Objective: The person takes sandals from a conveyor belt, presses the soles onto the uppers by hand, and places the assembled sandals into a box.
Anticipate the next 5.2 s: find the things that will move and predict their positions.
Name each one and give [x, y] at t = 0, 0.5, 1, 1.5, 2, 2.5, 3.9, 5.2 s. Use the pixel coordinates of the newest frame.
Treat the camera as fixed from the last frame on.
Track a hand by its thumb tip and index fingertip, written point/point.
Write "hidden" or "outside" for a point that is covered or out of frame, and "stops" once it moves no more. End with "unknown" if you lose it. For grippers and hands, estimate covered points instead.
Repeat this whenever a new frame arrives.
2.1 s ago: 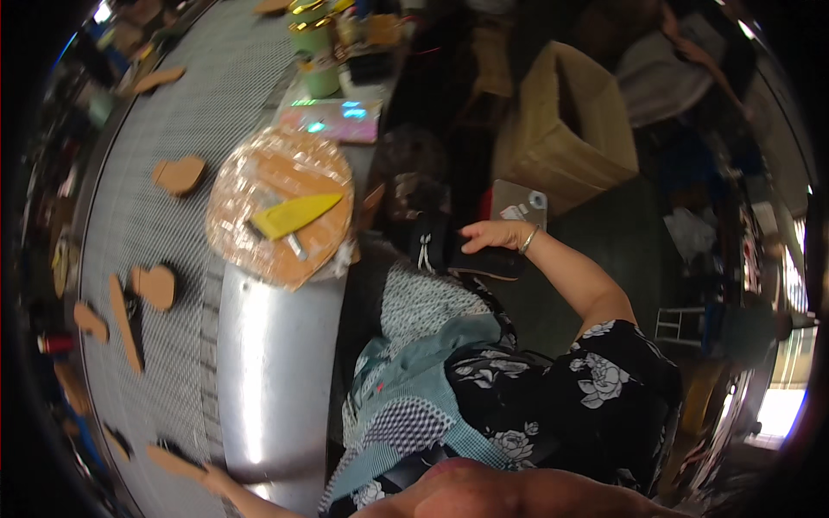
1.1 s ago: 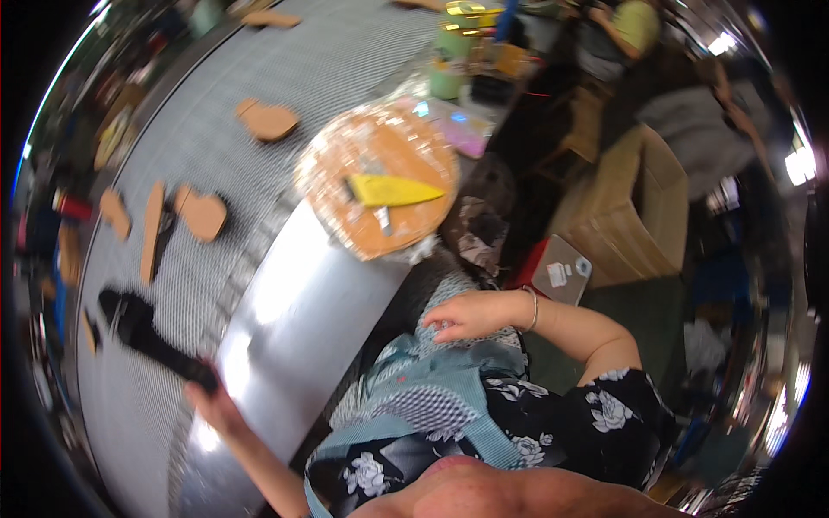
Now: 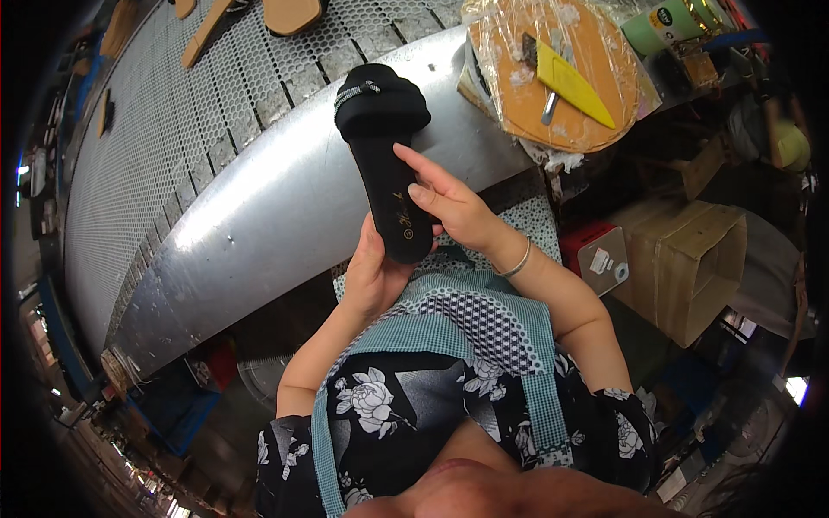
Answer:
black slide sandal with tan sole: [389, 162] [398, 162] [419, 163] [427, 165] [395, 214] [391, 222] [380, 225] [445, 184]
left hand: [366, 225]/[400, 195] [410, 240]/[405, 200] [465, 266]/[423, 209] [471, 273]/[426, 214] [298, 183]/[332, 168] [302, 169]/[333, 194] [296, 175]/[315, 208] [423, 221]/[419, 160]
right hand: [413, 190]/[395, 155] [413, 199]/[404, 148] [440, 199]/[425, 156] [440, 206]/[429, 158] [451, 235]/[426, 225] [446, 248]/[432, 238] [435, 292]/[415, 260] [468, 219]/[480, 187]

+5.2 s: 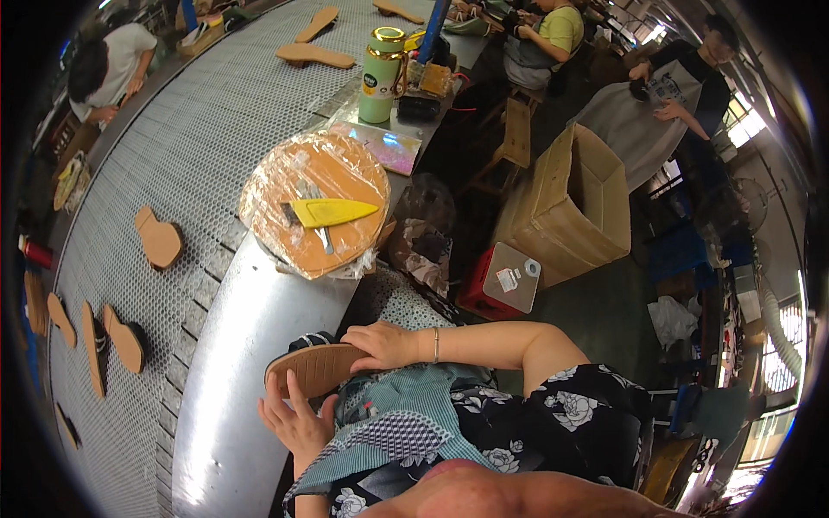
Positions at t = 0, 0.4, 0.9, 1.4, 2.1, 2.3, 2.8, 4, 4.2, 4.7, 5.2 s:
black slide sandal with tan sole: [320, 366] [316, 369] [317, 376] [322, 379] [342, 370] [364, 372] [577, 208] hidden hidden hidden hidden
black slide sandal with tan sole: [124, 341] [124, 341] [124, 341] [124, 341] [124, 341] [124, 341] [124, 341] [119, 392] [125, 403] [177, 430] [239, 398]
left hand: [327, 399]/[284, 374] [326, 397]/[269, 368] [323, 398]/[277, 379] [331, 400]/[277, 382] [345, 392]/[296, 375] [297, 383]/[264, 362] [242, 356]/[235, 350] [122, 385]/[117, 398] [120, 402]/[128, 406] [175, 440]/[183, 423] [230, 408]/[243, 389]
right hand: [358, 371]/[348, 344] [344, 380]/[339, 342] [340, 376]/[338, 345] [346, 383]/[354, 356] [364, 381]/[379, 359] [385, 363]/[389, 341] [581, 204]/[572, 203] [382, 330]/[386, 334] [380, 325]/[386, 325] [361, 374]/[358, 366] [341, 389]/[332, 384]

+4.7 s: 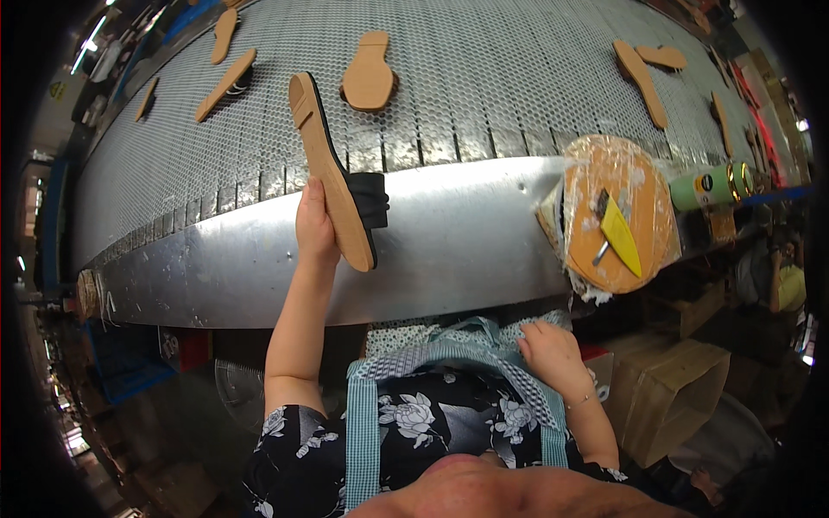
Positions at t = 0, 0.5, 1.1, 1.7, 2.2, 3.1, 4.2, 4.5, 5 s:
black slide sandal with tan sole: [334, 175] [438, 238] [460, 243] [531, 259] [560, 283] [597, 256] [647, 359] [584, 322] [528, 292]
left hand: [312, 176]/[341, 175] [409, 228]/[439, 232] [431, 235]/[460, 240] [506, 275]/[503, 260] [550, 285]/[547, 269] [580, 259]/[577, 249] [619, 343]/[611, 340] [545, 316]/[552, 308] [502, 297]/[511, 299]
right hand: [522, 341]/[528, 335] [499, 332]/[502, 322] [506, 329]/[511, 315] [528, 307]/[539, 278] [557, 299]/[547, 282] [569, 268]/[568, 271] [647, 371]/[631, 348] [584, 346]/[583, 327] [529, 313]/[534, 305]

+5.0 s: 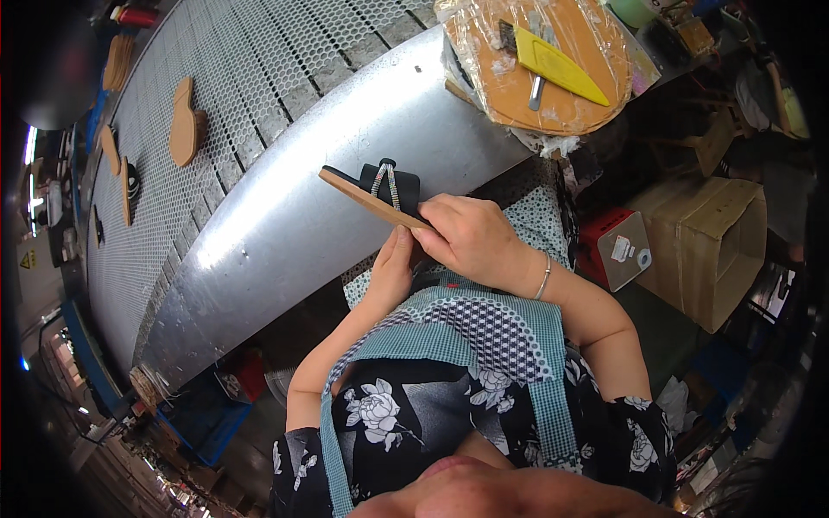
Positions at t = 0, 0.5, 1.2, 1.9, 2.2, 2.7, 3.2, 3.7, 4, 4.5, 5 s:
black slide sandal with tan sole: [395, 207] [425, 227] [435, 226] [447, 162] [447, 174] [427, 209] [430, 217] [406, 199] [310, 196] [313, 180] [320, 190]
left hand: [398, 224]/[424, 217] [411, 257]/[406, 234] [430, 234]/[413, 216] [443, 166]/[428, 154] [440, 181]/[429, 160] [414, 217]/[401, 187] [417, 223]/[415, 189] [382, 230]/[371, 221] [321, 203]/[329, 212] [319, 190]/[326, 196] [322, 203]/[329, 209]
right hand: [422, 235]/[429, 218] [445, 223]/[450, 217] [445, 226]/[459, 221] [455, 165]/[470, 164] [460, 179]/[476, 169] [436, 214]/[453, 203] [446, 223]/[457, 214] [428, 214]/[418, 194] [368, 228]/[357, 183] [361, 202]/[348, 177] [369, 213]/[355, 187]

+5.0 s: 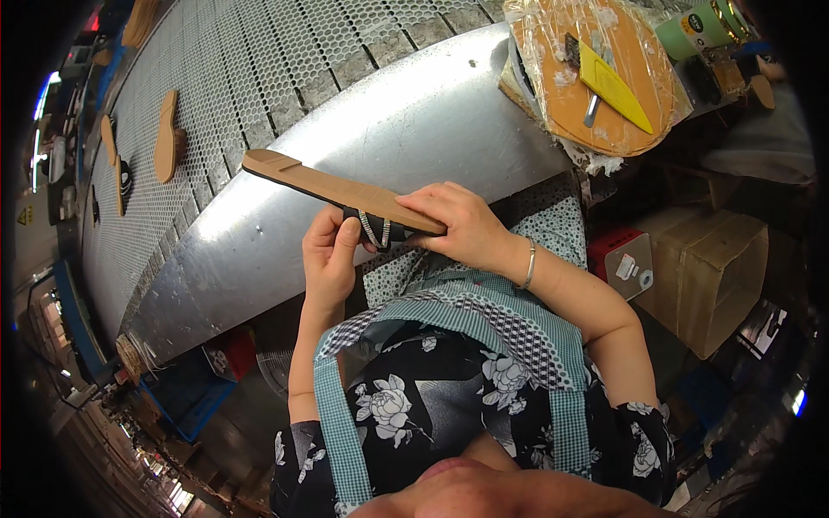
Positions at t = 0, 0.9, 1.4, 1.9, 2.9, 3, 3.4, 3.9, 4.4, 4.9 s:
black slide sandal with tan sole: [347, 197] [344, 188] [544, 302] [797, 353] hidden hidden hidden hidden hidden hidden
brown slide sandal with tan sole: [167, 137] [167, 137] [167, 137] [167, 137] [167, 137] [167, 137] [69, 219] [95, 172] [376, 217] [411, 236]
right hand: [416, 239]/[402, 198] [418, 239]/[401, 194] [603, 374]/[596, 335] unknown

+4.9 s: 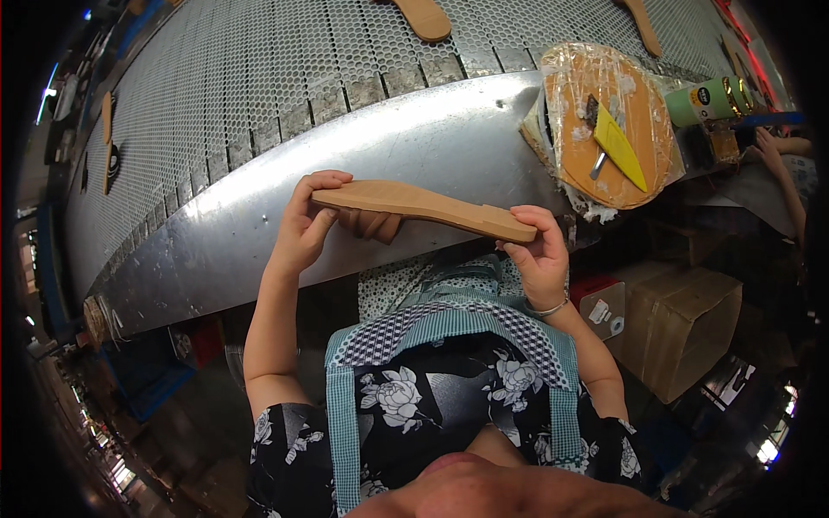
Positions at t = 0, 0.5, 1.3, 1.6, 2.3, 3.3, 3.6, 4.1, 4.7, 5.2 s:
brown slide sandal with tan sole: [421, 211] [429, 215] [438, 199] [450, 192] [466, 186] [467, 192] [468, 202] [484, 203] [429, 207] [431, 199]
left hand: [337, 208]/[339, 185] [353, 213]/[355, 182] [360, 126]/[370, 117] [375, 111]/[388, 103] [395, 113]/[408, 119] [355, 134]/[415, 147] [349, 132]/[414, 153] [382, 119]/[435, 150] [339, 129]/[386, 152] [342, 126]/[386, 138]
right hand: [501, 246]/[516, 217] [518, 259]/[525, 230] [496, 258]/[489, 241] [507, 247]/[478, 249] [522, 233]/[490, 239] [527, 256]/[535, 224] [533, 263]/[540, 243] [550, 264]/[548, 250] [503, 269]/[489, 263] [495, 268]/[484, 265]

